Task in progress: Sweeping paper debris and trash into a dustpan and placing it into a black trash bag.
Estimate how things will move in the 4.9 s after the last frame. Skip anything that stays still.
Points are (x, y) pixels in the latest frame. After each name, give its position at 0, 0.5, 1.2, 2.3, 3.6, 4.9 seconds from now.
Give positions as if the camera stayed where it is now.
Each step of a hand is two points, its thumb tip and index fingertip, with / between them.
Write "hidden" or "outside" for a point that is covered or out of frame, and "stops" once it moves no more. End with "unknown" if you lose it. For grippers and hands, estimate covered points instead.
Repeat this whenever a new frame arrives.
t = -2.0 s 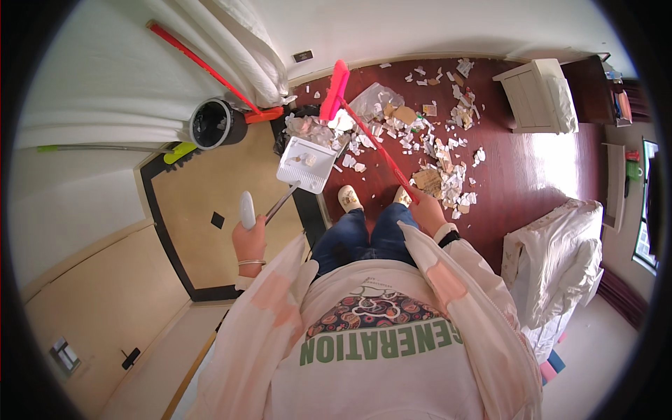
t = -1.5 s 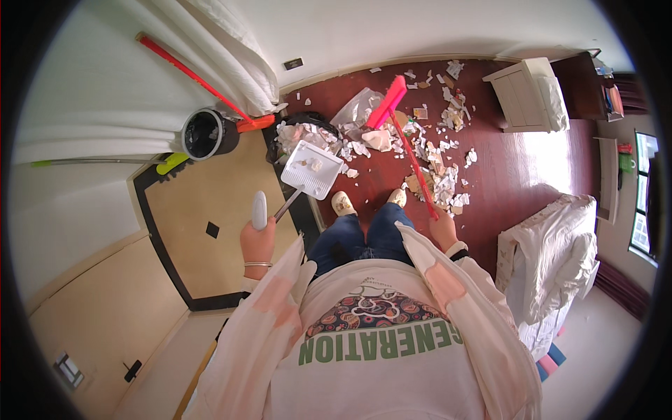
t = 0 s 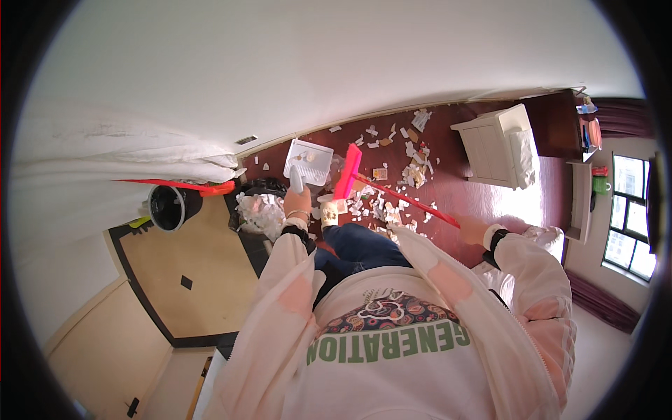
pink broom with red handle: (376, 186) (369, 168) (377, 165) (391, 137) stops
left hand: (307, 187)/(302, 192) (302, 176)/(303, 185) (316, 173)/(311, 180) (277, 255)/(276, 259) (252, 261)/(252, 259) (208, 219)/(207, 219)
right hand: (461, 235)/(451, 218) (442, 177)/(441, 176) (423, 141)/(429, 144) (332, 237)/(332, 234) (291, 199)/(295, 202) (242, 177)/(243, 174)

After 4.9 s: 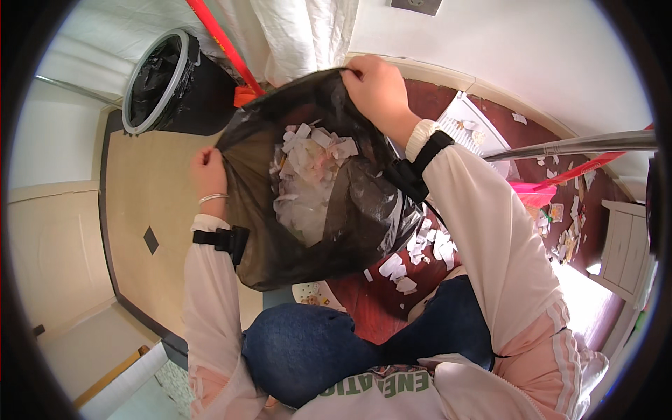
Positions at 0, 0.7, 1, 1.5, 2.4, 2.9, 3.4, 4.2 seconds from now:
pink broom with red handle: (572, 173) (572, 173) (572, 173) (572, 173) (572, 173) (572, 173) (551, 225) (536, 239)
white long-handled dustpan: (470, 133) (470, 133) (470, 133) (470, 133) (470, 133) (470, 133) (471, 138) (477, 167)
black trash bag: (315, 184) (319, 178) (320, 194) (335, 182) (332, 188) stops
left hand: (214, 148)/(214, 148) (288, 199)/(287, 177) (320, 277)/(318, 252) (305, 184)/(281, 147) (400, 223)/(377, 189) unknown
right hand: (345, 76)/(350, 75) (359, 227)/(341, 203) (404, 281)/(403, 267) (395, 161)/(381, 140) (552, 256)/(543, 234) unknown

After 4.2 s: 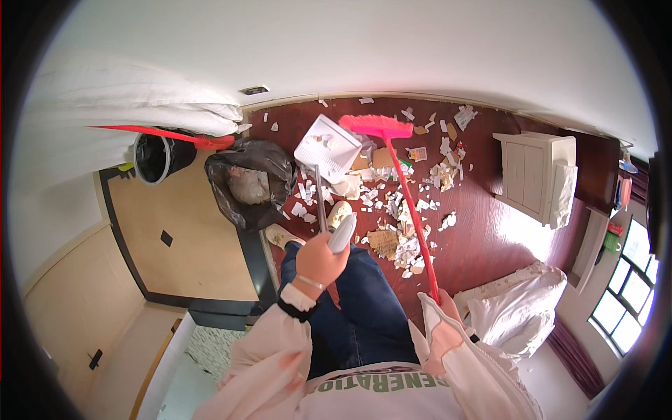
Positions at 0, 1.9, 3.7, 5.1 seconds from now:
pink broom with red handle: (401, 176) (302, 162) (370, 213) (392, 230)
white long-handled dustpan: (328, 148) (277, 245) (290, 264) (280, 265)
pile of paper and cardboard scraps: (399, 205) (399, 205) (405, 227) (429, 243)
clear plastic wrapper: (362, 147) (362, 147) (383, 178) (400, 180)
left hand: (347, 242)/(337, 242) (263, 351)/(256, 350) (284, 361)/(279, 364) (284, 368)/(274, 372)
right hand: (429, 301)/(430, 295) (313, 275)/(314, 254) (433, 330)/(430, 318) (458, 297)/(454, 294)

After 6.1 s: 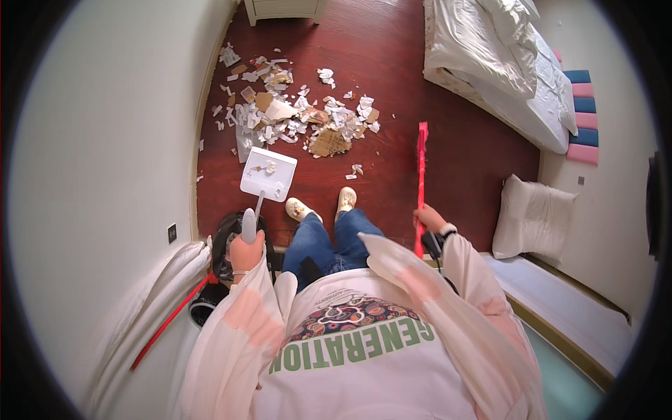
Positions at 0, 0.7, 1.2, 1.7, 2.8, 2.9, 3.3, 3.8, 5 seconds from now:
pink broom with red handle: (421, 173) (347, 159) (404, 134) (360, 111) (338, 94) (330, 107) (302, 85) (299, 104) (266, 125)
white long-handled dustpan: (268, 174) (282, 193) (278, 169) (288, 161) (292, 166) (290, 170) (288, 167) (278, 158) (281, 163)
pile of paper and cardboard scraps: (294, 113) (294, 112) (296, 101) (293, 95) (270, 105) (269, 114) (278, 126) (269, 126) (273, 124)
clear plastic wrapper: (246, 136) (246, 136) (246, 136) (246, 136) (246, 136) (246, 136) (246, 136) (246, 136) (243, 152)
left hand: (260, 233)/(255, 241) (268, 229)/(263, 237) (276, 214)/(269, 221) (298, 205)/(288, 213) (307, 197)/(303, 208) (304, 195)/(300, 206) (299, 194)/(295, 204) (293, 178)/(291, 187) (297, 196)/(298, 205)
right hand: (411, 212)/(410, 213) (372, 180)/(374, 184) (406, 159)/(408, 160) (359, 121)/(362, 121) (388, 137)/(381, 120) (394, 144)/(384, 127) (378, 133)/(368, 113) (371, 135)/(359, 117) (336, 145)/(322, 135)

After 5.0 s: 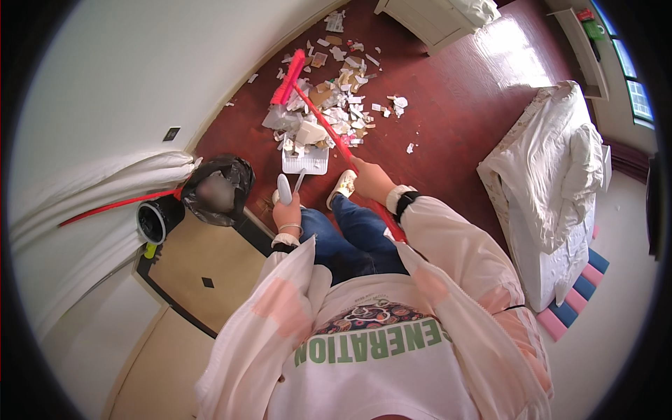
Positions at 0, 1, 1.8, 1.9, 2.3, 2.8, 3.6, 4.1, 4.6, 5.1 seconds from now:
pink broom with red handle: (317, 113) (371, 110) (361, 141) (361, 130) (372, 102) (335, 121) (255, 194) (223, 251) (231, 273) (210, 276)
white long-handled dustpan: (304, 153) (308, 144) (311, 146) (311, 146) (302, 132) (278, 138) (202, 219) (183, 278) (199, 293) (192, 281)
pile of paper and cardboard scraps: (326, 110) (340, 114) (341, 119) (341, 117) (344, 104) (337, 95) stops
clear plastic wrapper: (281, 115) (306, 112) (303, 114) (301, 111) (297, 95) (269, 106) (202, 160) (173, 223) (192, 241) (194, 232)
left hand: (296, 192)/(290, 199) (302, 183)/(296, 188) (298, 185)/(290, 190) (296, 193)/(289, 196) (286, 206)/(281, 209) (266, 216)/(262, 220) (225, 304)/(229, 309) (226, 358)/(231, 362) (231, 362)/(235, 366) (201, 324)/(209, 328)
right hand: (361, 180)/(356, 161) (410, 197)/(411, 176) (413, 233)/(418, 216) (419, 237)/(423, 218) (421, 222)/(425, 197) (418, 236)/(418, 210) (380, 282)/(374, 254) (358, 312)/(351, 286) (353, 330)/(346, 304) (322, 340)/(311, 316)

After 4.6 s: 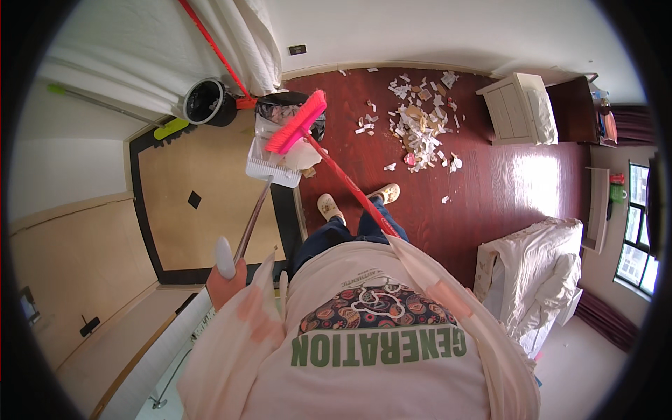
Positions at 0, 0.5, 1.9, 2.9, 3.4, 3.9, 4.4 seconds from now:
pink broom with red handle: (332, 165) (323, 148) (330, 92) (337, 100) (322, 87) (313, 100) (301, 99)
white long-handled dustpan: (275, 162) (276, 147) (287, 110) (274, 111) (275, 121) (273, 107) (268, 116)
clear plastic wrapper: (267, 130) (264, 127) (283, 86) (272, 95) (274, 99) (269, 83) (289, 75)
left hand: (239, 261)/(233, 271) (237, 196)/(236, 210) (251, 116)/(250, 132) (249, 122)/(245, 137) (250, 125)/(246, 137) (252, 95)/(244, 108) (248, 93)/(239, 103)
right hand: (425, 269)/(423, 246) (407, 260)/(402, 236) (434, 184)/(434, 188) (428, 194)/(430, 202) (391, 157)/(394, 157) (405, 185)/(403, 191) (413, 185)/(411, 193)

